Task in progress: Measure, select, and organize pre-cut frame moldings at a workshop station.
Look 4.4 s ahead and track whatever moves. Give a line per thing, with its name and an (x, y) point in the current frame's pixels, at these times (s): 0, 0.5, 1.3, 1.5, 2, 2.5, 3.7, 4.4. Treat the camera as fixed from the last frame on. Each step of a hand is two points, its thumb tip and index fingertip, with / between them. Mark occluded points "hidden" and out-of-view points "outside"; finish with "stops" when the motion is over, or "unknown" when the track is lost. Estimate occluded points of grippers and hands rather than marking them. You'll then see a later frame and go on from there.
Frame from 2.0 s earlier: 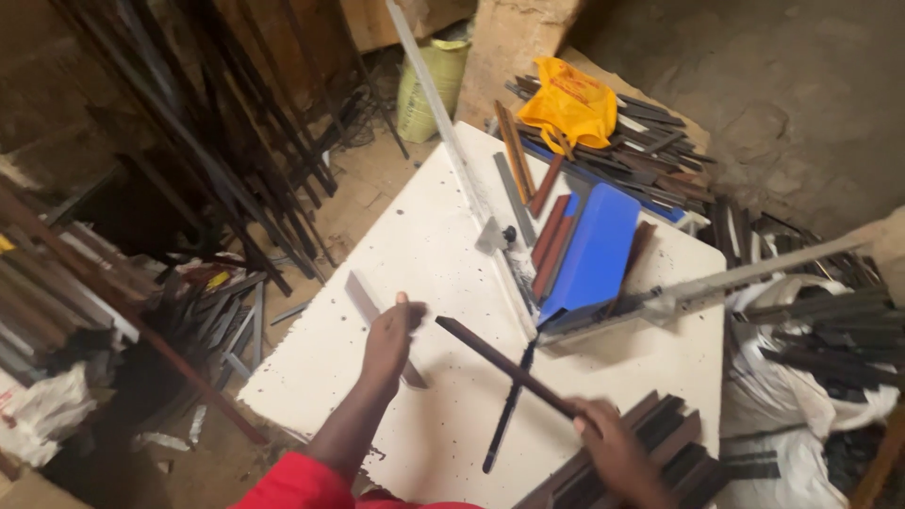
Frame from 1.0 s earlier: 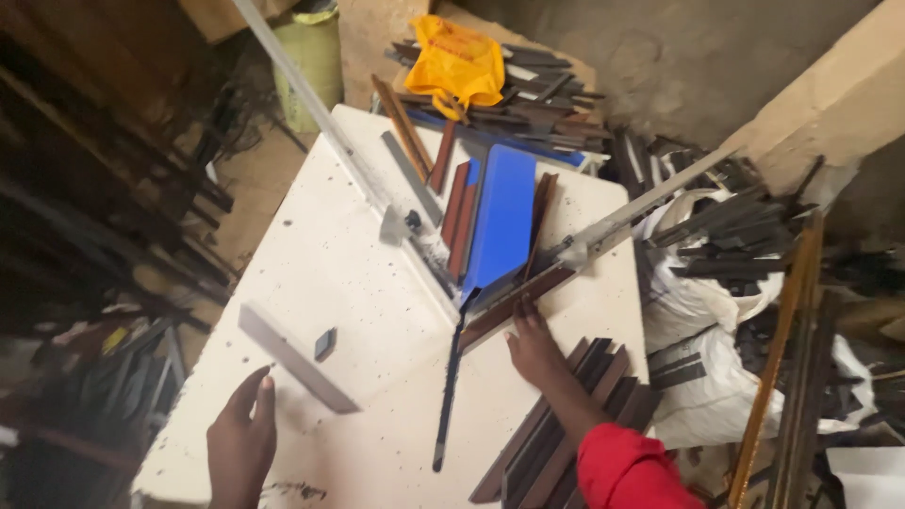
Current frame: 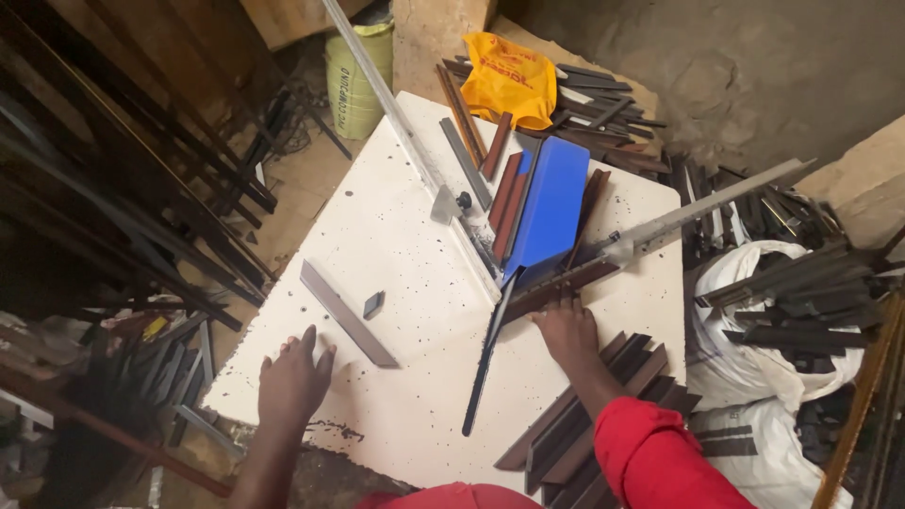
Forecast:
brown molding with gold edge: (557, 288) (556, 298) (452, 354) (453, 359) (471, 372) (489, 381) (494, 342) (471, 314)
left hand: (328, 352)/(306, 328) (338, 358)/(316, 334) (411, 333)/(382, 294) (411, 323)/(405, 305) (381, 296)/(415, 305) (416, 304)/(425, 296) (394, 295)/(417, 312) (473, 326)/(465, 295)
right hand: (530, 316)/(557, 291) (531, 325)/(560, 292) (498, 379)/(494, 363) (496, 393)/(491, 374) (540, 413)/(523, 426) (551, 413)/(523, 446) (523, 386)/(526, 381) (579, 443)/(581, 429)

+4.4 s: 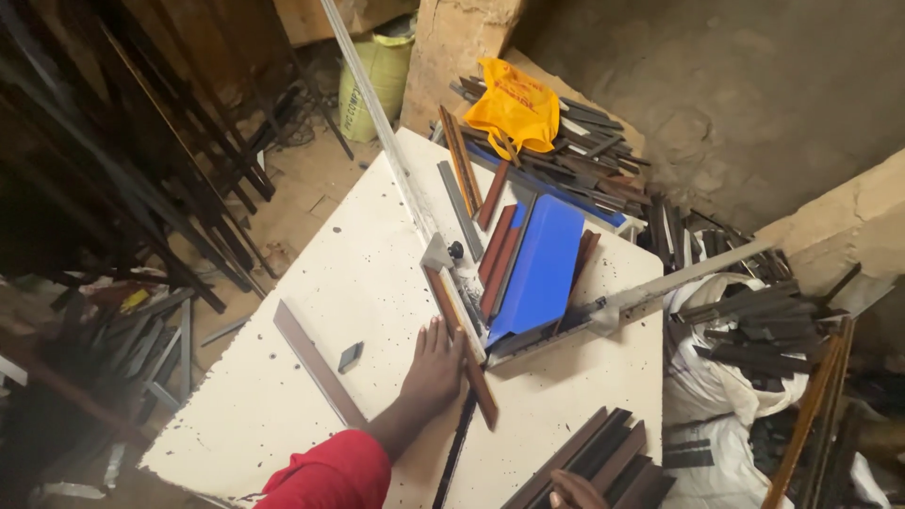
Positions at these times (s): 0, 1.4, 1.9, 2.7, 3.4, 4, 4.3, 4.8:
brown molding with gold edge: (461, 346) (467, 343) (465, 346) (454, 336) (307, 308) (326, 396) stops
small dark diamond-shaped offcut: (349, 356) (349, 356) (349, 356) (349, 356) (349, 356) (438, 435) (502, 492) hidden
short brown offcut: hidden hidden hidden (479, 455) (479, 455) (478, 434) outside hidden
left hand: (462, 360)/(457, 326) (458, 350)/(450, 305) (457, 346)/(453, 302) (454, 345)/(447, 297) (319, 303)/(317, 285) (377, 385)/(391, 368) (485, 489)/(499, 443) (393, 437)/(385, 430)
right hand: (554, 485)/(557, 470) (568, 498)/(568, 471) (569, 495)/(570, 464) outside outside (476, 443)/(486, 416) (517, 458)/(484, 461) outside

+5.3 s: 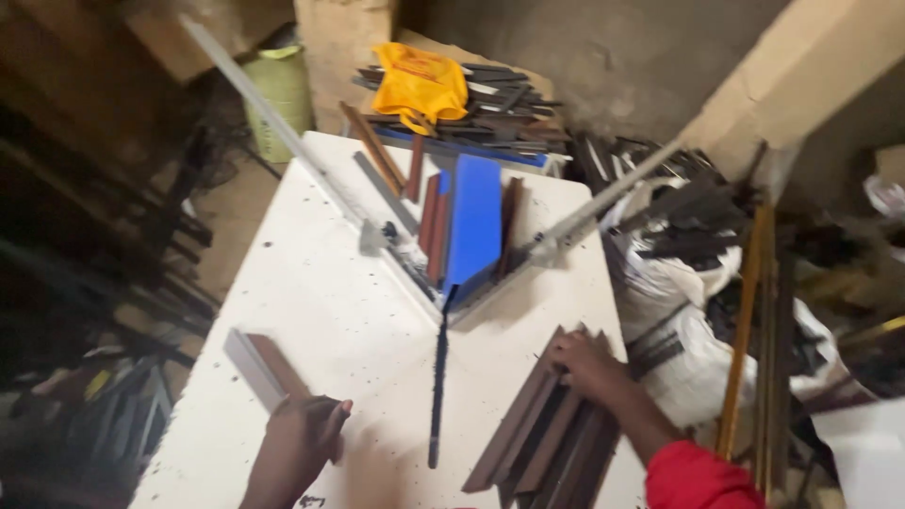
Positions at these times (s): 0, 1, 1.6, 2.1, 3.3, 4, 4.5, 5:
gray-brown molding strip: (515, 410) (470, 313) (483, 301) (487, 285) (418, 337) (423, 312) (424, 313) (414, 294)
left hand: (345, 400)/(339, 424) (320, 404)/(313, 390) (283, 422)/(276, 409) outside/(279, 501) (424, 352)/(405, 323) (399, 304)/(394, 273) (411, 312)/(392, 266) (408, 293)/(391, 251)
right hand: (565, 380)/(553, 361) (478, 339)/(489, 309) (489, 312)/(515, 274) (486, 300)/(514, 264) (486, 376)/(486, 348) unknown

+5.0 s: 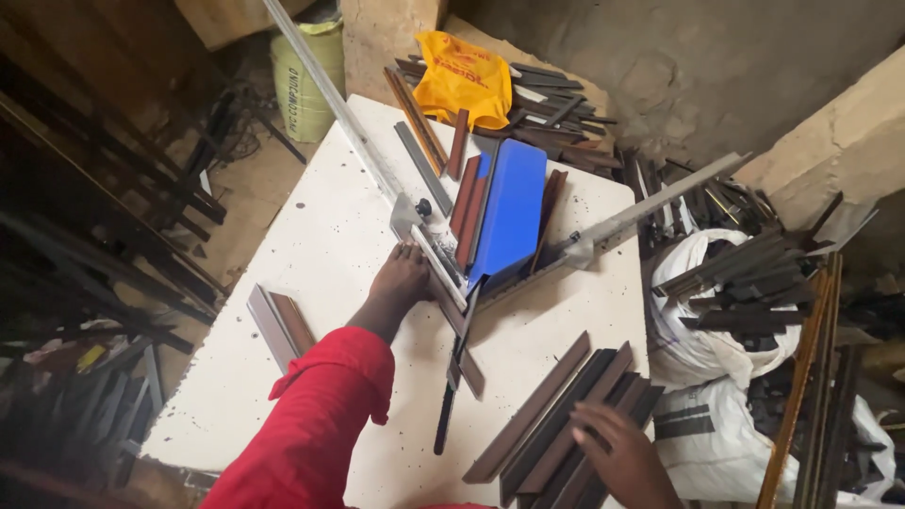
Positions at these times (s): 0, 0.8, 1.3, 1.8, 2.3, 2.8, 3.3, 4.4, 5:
brown molding with gold edge: (294, 325) (260, 354) (254, 391) stops
gray mitered molding: (271, 328) (239, 351) (235, 380) stops
gray-brown molding strip: (441, 294) (284, 354) (266, 378) stops
gray-brown molding strip: (529, 407) (492, 342) (510, 326) (515, 301) (514, 304) (513, 310) (516, 346) (411, 359) (430, 306)
left hand: (435, 293)/(423, 249) (327, 396)/(311, 359) (319, 400)/(307, 365) (317, 398)/(306, 363) (318, 396)/(307, 361) (314, 392)/(302, 361) (310, 397)/(297, 364) (444, 383)/(440, 352) (424, 306)/(426, 276)
right hand: (578, 433)/(577, 413) (545, 362)/(541, 342) (506, 327)/(510, 326) (505, 336)/(520, 310) (497, 338)/(522, 304) (496, 329)/(520, 305) (533, 342)/(524, 316) (492, 382)/(495, 351) (590, 423)/(591, 402)

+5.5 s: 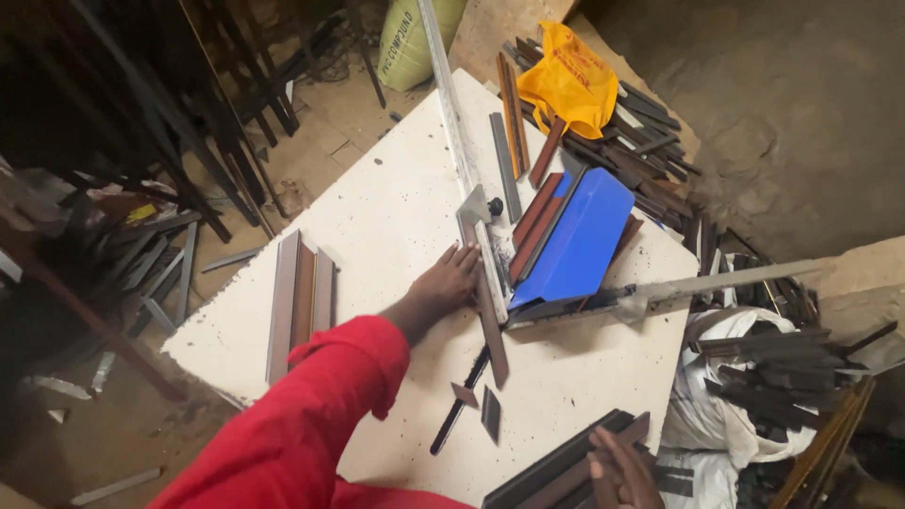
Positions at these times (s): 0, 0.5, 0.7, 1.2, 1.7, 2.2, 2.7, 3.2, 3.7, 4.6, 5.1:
gray-brown molding strip: (485, 304) (474, 288) (467, 290) (336, 306) (335, 335) (382, 330) stops
black and brown molding strip: (552, 461) (552, 461) (552, 461) (552, 461) (552, 461) (552, 461) (552, 461) (552, 461) (552, 461) (540, 495) (545, 499)
short gray-brown offcut: (491, 413) (491, 413) (491, 413) (491, 413) (493, 418) (523, 440) (553, 461) outside outside hidden hidden
tiny angled offcut: (465, 394) (465, 394) (465, 394) (465, 394) (470, 405) (498, 438) (526, 472) hidden hidden hidden hidden
short dark mitered offcut: hidden (487, 407) (487, 407) (487, 407) (500, 411) (518, 446) (538, 485) (519, 500) hidden hidden hidden
left hand: (476, 299)/(478, 257) (474, 287)/(474, 247) (466, 312)/(469, 259) (363, 360)/(372, 328) (336, 387)/(347, 345) (359, 418)/(375, 404) (507, 481)/(528, 461) (493, 490)/(511, 471) outside (468, 432)/(463, 428) (378, 377)/(382, 345)
right hand: (596, 464)/(604, 437) (600, 490)/(603, 468) (582, 472)/(581, 453) (541, 440)/(537, 427) (471, 425)/(510, 379) (492, 400)/(502, 387) (552, 457)/(551, 439) outside/(539, 494) outside (596, 468)/(587, 448) (594, 481)/(591, 468)

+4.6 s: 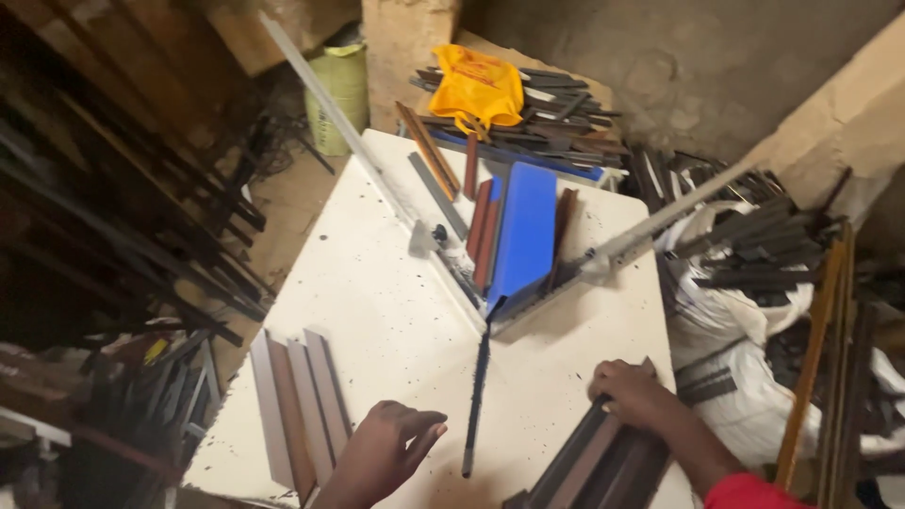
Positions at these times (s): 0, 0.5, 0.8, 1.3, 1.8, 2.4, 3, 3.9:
black and brown molding strip: (568, 452) (573, 454) (570, 453) (502, 352) (614, 343) (532, 350) (518, 349) (530, 316)
left hand: (442, 427)/(440, 424) (356, 409)/(351, 378) (350, 410)/(343, 381) stops
right hand: (605, 407)/(589, 393) (605, 420)/(598, 409) (611, 422)/(599, 403) (544, 357)/(530, 342) (561, 361)/(571, 351) (526, 367)/(529, 339) (514, 366)/(502, 353) (533, 339)/(539, 308)

